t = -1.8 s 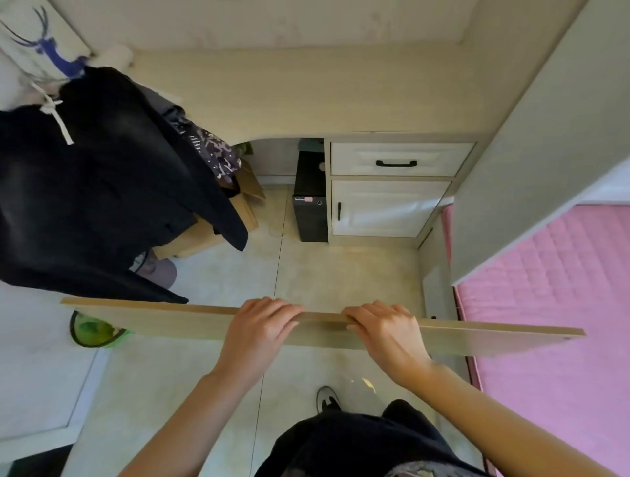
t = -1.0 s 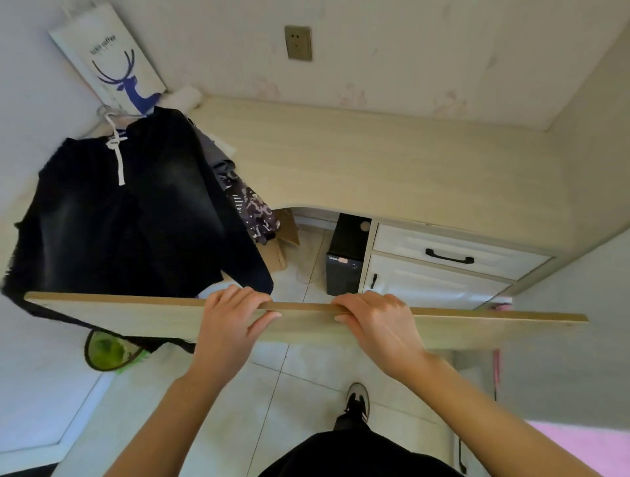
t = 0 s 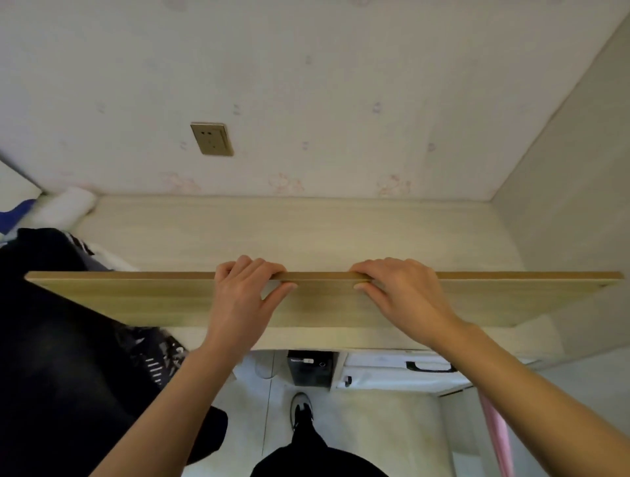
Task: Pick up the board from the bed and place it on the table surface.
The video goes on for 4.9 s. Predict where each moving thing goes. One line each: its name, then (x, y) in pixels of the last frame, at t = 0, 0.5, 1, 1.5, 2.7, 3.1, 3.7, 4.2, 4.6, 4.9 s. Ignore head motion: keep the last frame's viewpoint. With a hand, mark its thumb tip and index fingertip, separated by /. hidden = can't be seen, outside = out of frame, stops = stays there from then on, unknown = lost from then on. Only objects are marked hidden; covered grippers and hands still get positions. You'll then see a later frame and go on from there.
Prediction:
long wooden board: (323, 298) (303, 250) (310, 235) (311, 246) (307, 264) (307, 263) (308, 262) (304, 257) (306, 258) (293, 261)
left hand: (294, 280)/(282, 273) (286, 235)/(279, 235) (289, 219)/(281, 217) (280, 232)/(271, 213) (277, 267)/(264, 249) (269, 270)/(258, 254) (254, 279)/(242, 262) (250, 271)/(238, 254) (252, 275)/(239, 258) (265, 294)/(247, 277)
right hand: (357, 284)/(354, 272) (336, 241)/(333, 234) (334, 217)/(331, 212) (320, 229)/(326, 214) (331, 229)/(326, 219) (340, 269)/(342, 259) (349, 282)/(355, 261) (344, 276)/(350, 259) stops

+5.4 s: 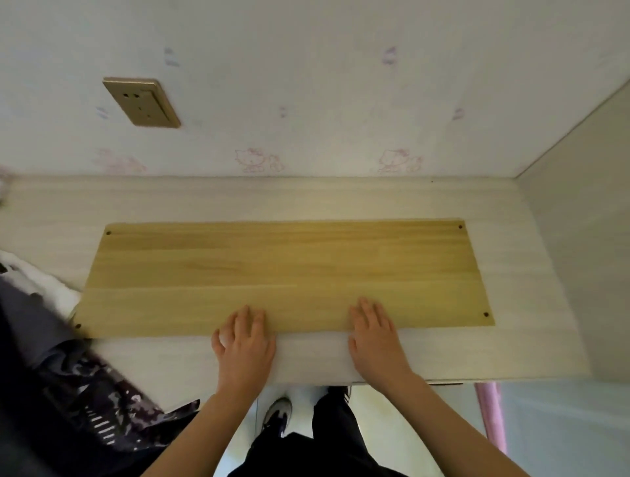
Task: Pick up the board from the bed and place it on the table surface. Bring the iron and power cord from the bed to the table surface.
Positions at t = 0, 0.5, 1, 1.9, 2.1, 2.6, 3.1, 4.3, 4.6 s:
left hand: (270, 341)/(259, 328) (256, 397)/(268, 368) (306, 441)/(326, 418) outside outside outside outside outside outside
right hand: (352, 337)/(354, 307) (326, 402)/(347, 374) outside outside outside outside outside outside outside

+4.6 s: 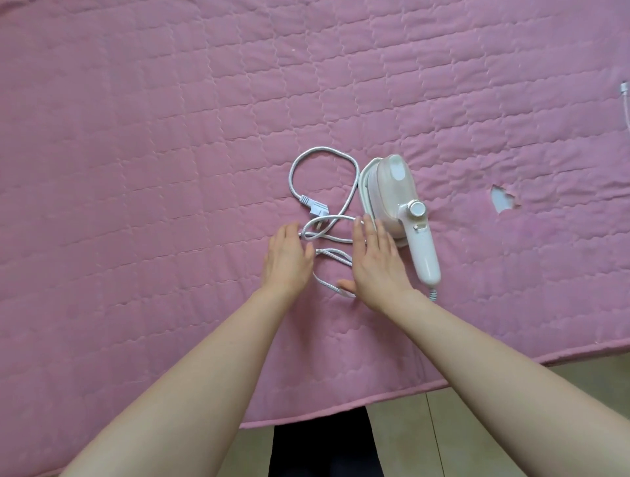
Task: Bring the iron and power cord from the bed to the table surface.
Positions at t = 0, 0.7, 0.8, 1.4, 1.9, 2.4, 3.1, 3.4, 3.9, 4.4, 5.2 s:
white iron resting base: (366, 195) (366, 195) (366, 195) (366, 195) (366, 195) (366, 195) (366, 195) (366, 195) (366, 195) (366, 195) (373, 210)
white power cord with plug: (328, 224) (328, 269) (328, 276) (333, 251) (347, 237) (381, 233) (351, 246) (334, 246) (335, 248) (349, 248) (356, 252)
left hand: (307, 244)/(299, 228) (293, 259)/(301, 252) (299, 251)/(301, 240) (311, 248)/(318, 244) (300, 275)/(319, 248) (366, 241)/(373, 247) (352, 277)/(368, 267) (376, 264)/(364, 260) (358, 244)/(357, 245) (362, 220)/(361, 227) (372, 227)/(365, 233)
right hand: (337, 285)/(362, 222) (359, 304)/(353, 290) (362, 307)/(352, 298) (353, 273)/(357, 263) (356, 268)/(352, 264) (383, 246)/(379, 251) (339, 263)/(352, 260) (340, 284)/(335, 270) (348, 278)/(379, 240) (414, 246)/(427, 222) (409, 253)/(417, 253)

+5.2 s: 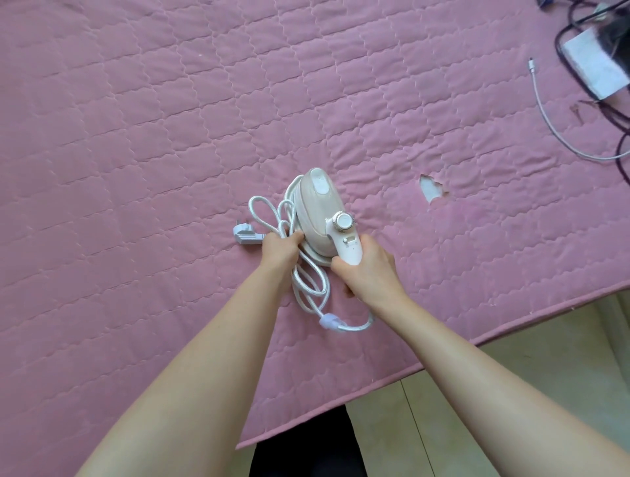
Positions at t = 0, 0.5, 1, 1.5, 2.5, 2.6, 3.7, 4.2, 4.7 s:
small white iron: (331, 216) (305, 262) (207, 354) hidden hidden hidden hidden hidden hidden
white iron resting base: (300, 218) (276, 287) (79, 379) hidden hidden hidden hidden hidden hidden
white power cord with plug: (295, 261) (261, 311) (70, 446) hidden hidden hidden hidden hidden hidden
left hand: (305, 235)/(302, 240) (267, 288)/(268, 290) (85, 392)/(67, 417) unknown
right hand: (337, 260)/(346, 257) (314, 322)/(323, 315) outside unknown

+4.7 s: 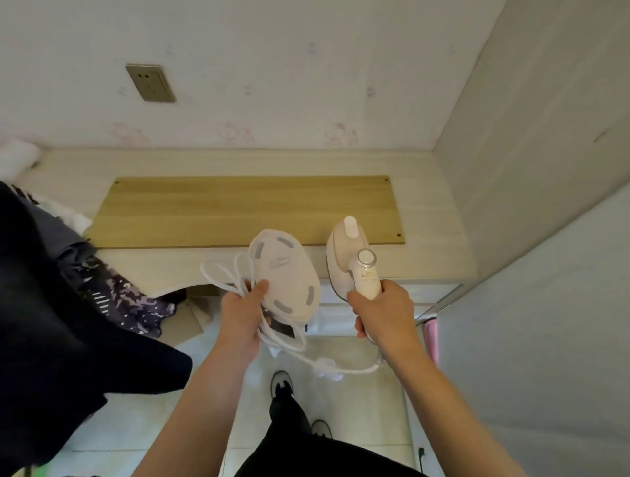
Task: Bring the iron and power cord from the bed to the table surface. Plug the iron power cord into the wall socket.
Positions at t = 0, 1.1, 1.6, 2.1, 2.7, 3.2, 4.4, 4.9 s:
small white iron: (355, 260) (351, 181) (353, 182) (343, 183) (334, 187) (322, 194) (323, 187) (323, 187)
white iron resting base: (283, 275) (311, 205) (322, 205) (316, 203) (309, 188) stops
white power cord with plug: (264, 317) (292, 221) (302, 222) (297, 222) (289, 225) (269, 224) (252, 205) (269, 182)
left hand: (265, 283)/(267, 285) (301, 205)/(302, 208) (308, 209)/(308, 212) (299, 206)/(300, 208) (296, 208)/(295, 213) (274, 210)/(273, 210) (244, 186)/(256, 186) (242, 180)/(246, 191)
right hand: (354, 297)/(360, 297) (346, 199)/(351, 200) (348, 197)/(353, 199) (339, 199)/(345, 200) (329, 203)/(335, 204) (315, 209)/(322, 210) (260, 191)/(265, 215) (293, 178)/(287, 189)

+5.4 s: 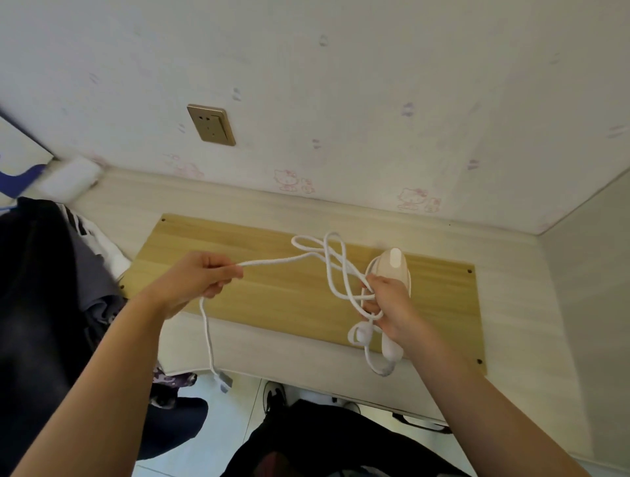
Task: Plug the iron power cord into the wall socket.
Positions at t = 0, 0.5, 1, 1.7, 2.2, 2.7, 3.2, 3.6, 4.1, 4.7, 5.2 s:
white power cord with plug: (330, 268) (287, 266) (265, 265) (282, 260) (246, 247) (248, 238) (207, 242) (193, 256) (194, 244) (204, 219) (209, 216)
left hand: (241, 272)/(241, 281) (235, 218)/(230, 226) (254, 221)/(251, 227) (199, 205)/(202, 211) (201, 161)/(205, 159) (189, 176)/(189, 170) (166, 193)/(170, 189) (194, 176)/(194, 172) (200, 158)/(192, 141) (204, 151)/(200, 136) (200, 147)/(202, 134)
right hand: (367, 277)/(358, 288) (340, 298)/(337, 307) (253, 224)/(256, 219) (293, 206)/(288, 211) (263, 228)/(248, 223) (240, 185)/(247, 198) (228, 167)/(233, 167) (204, 154)/(222, 147) (207, 145)/(208, 138) (208, 141)/(213, 138) (208, 139)/(210, 136)

